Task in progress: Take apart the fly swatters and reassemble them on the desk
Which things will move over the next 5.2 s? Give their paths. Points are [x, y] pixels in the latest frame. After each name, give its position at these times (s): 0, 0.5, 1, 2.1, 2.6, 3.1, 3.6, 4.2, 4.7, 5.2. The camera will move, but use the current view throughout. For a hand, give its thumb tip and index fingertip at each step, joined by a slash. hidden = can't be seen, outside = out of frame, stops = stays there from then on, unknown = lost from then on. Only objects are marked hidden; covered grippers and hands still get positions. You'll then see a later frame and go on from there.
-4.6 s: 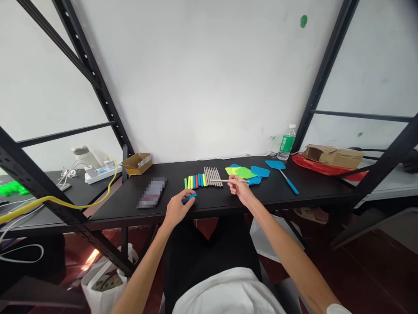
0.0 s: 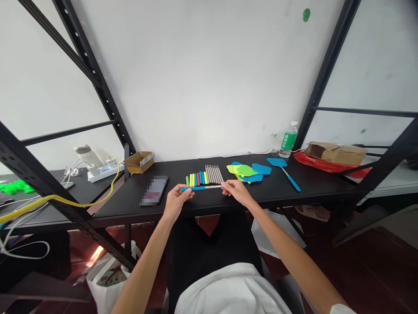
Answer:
left hand: [190, 189]/[189, 187] [191, 190]/[190, 189] [186, 186]/[185, 186] [189, 188]/[189, 188] [192, 189]/[192, 189] [193, 189]/[193, 190] [194, 191]/[192, 189] [195, 191]/[193, 189] [195, 190]/[194, 190] [199, 194]/[198, 190]
right hand: [223, 182]/[223, 190] [224, 181]/[225, 192] [227, 179]/[225, 181] [226, 180]/[227, 185] [226, 180]/[228, 192] [227, 180]/[232, 192] [226, 180]/[233, 193] [226, 180]/[228, 190] [226, 179]/[227, 190] [225, 181]/[223, 188]

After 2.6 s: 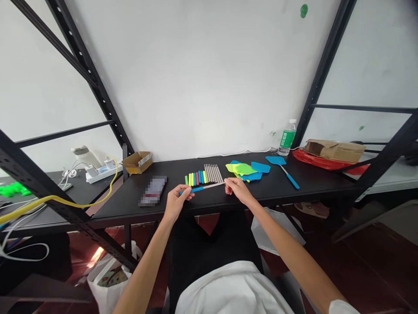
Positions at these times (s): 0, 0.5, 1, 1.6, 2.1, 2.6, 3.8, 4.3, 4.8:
right hand: [225, 179]/[227, 191] [225, 179]/[231, 191] [225, 179]/[232, 192] [224, 179]/[227, 189] [225, 178]/[226, 189] [223, 180]/[222, 187] [256, 174]/[261, 167] stops

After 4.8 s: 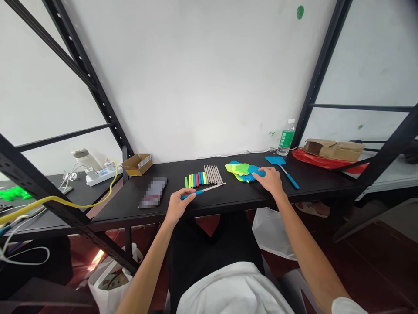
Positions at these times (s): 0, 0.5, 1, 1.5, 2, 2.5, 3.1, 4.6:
blue swatter head: [257, 171] [255, 172] [261, 168] [254, 172] [235, 178] stops
right hand: [254, 173]/[259, 171] [252, 174]/[257, 172] [266, 165]/[267, 168] [262, 160]/[260, 162] [236, 176]/[236, 170] [233, 187]/[233, 168] [243, 178]/[239, 164] [235, 172]/[237, 171]

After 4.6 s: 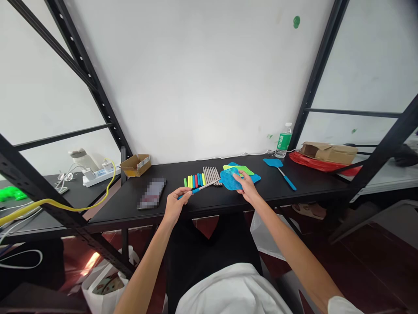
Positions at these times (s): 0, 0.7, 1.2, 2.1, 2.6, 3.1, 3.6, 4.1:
left hand: [192, 192]/[192, 191] [191, 191]/[191, 191] [191, 192]/[190, 190] [190, 192]/[189, 189] [183, 189]/[180, 184] [181, 187]/[179, 188] [182, 186]/[180, 191] [182, 186]/[180, 195]

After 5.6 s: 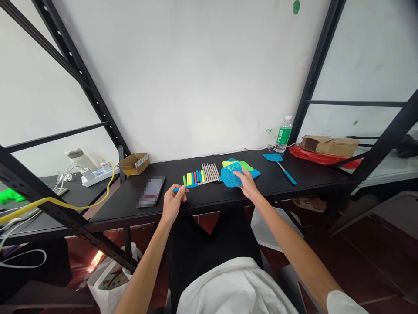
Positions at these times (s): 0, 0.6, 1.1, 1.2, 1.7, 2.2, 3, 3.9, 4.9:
blue swatter handle: [185, 188] [187, 188] [189, 187] [187, 187] [188, 188] [194, 189] [269, 173] [274, 175] [273, 175]
metal swatter rod: [209, 181] [210, 181] [211, 179] [210, 179] [211, 179] [215, 176] [264, 161] [270, 164] [270, 165]
blue swatter head: [232, 175] [233, 175] [236, 171] [236, 171] [236, 172] [239, 161] [260, 148] [267, 156] [266, 156]
left hand: [185, 187]/[185, 192] [187, 189]/[186, 189] [188, 188]/[189, 193] [186, 187]/[188, 194] [187, 188]/[188, 199] [192, 190]/[193, 204] [203, 197]/[201, 206] [201, 196]/[201, 201] [192, 194]/[191, 188]
right hand: [234, 170]/[234, 172] [234, 170]/[234, 171] [242, 165]/[240, 167] [244, 163]/[240, 164] [242, 164]/[238, 161] [245, 160]/[228, 163] [263, 165]/[261, 165] [265, 170]/[265, 164] [224, 185]/[218, 182]

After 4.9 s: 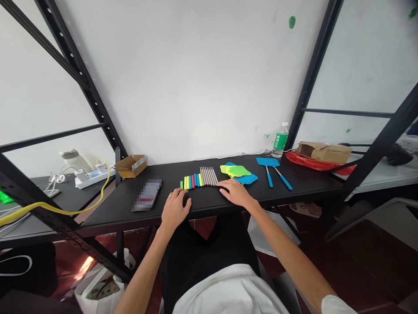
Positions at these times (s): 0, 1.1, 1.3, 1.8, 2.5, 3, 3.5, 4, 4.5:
green swatter handle: [182, 185] [186, 196] stops
metal swatter rod: [216, 176] [221, 179] [223, 180] [233, 181] [216, 188] [213, 189] [213, 189] [210, 189] [208, 190]
left hand: [190, 198]/[189, 192] [181, 201]/[186, 193] [183, 200]/[187, 194] [184, 199]/[190, 195] [188, 198]/[192, 196] [188, 199]/[192, 195] [189, 201]/[193, 197] [191, 199]/[194, 195] [192, 198]/[194, 195]
right hand: [221, 189]/[216, 186] [225, 186]/[227, 186] [228, 187]/[229, 188] [226, 179]/[225, 181] [222, 180]/[220, 184] [220, 183]/[216, 186] [220, 184]/[216, 186] [218, 185]/[219, 184] [216, 193]/[215, 188]

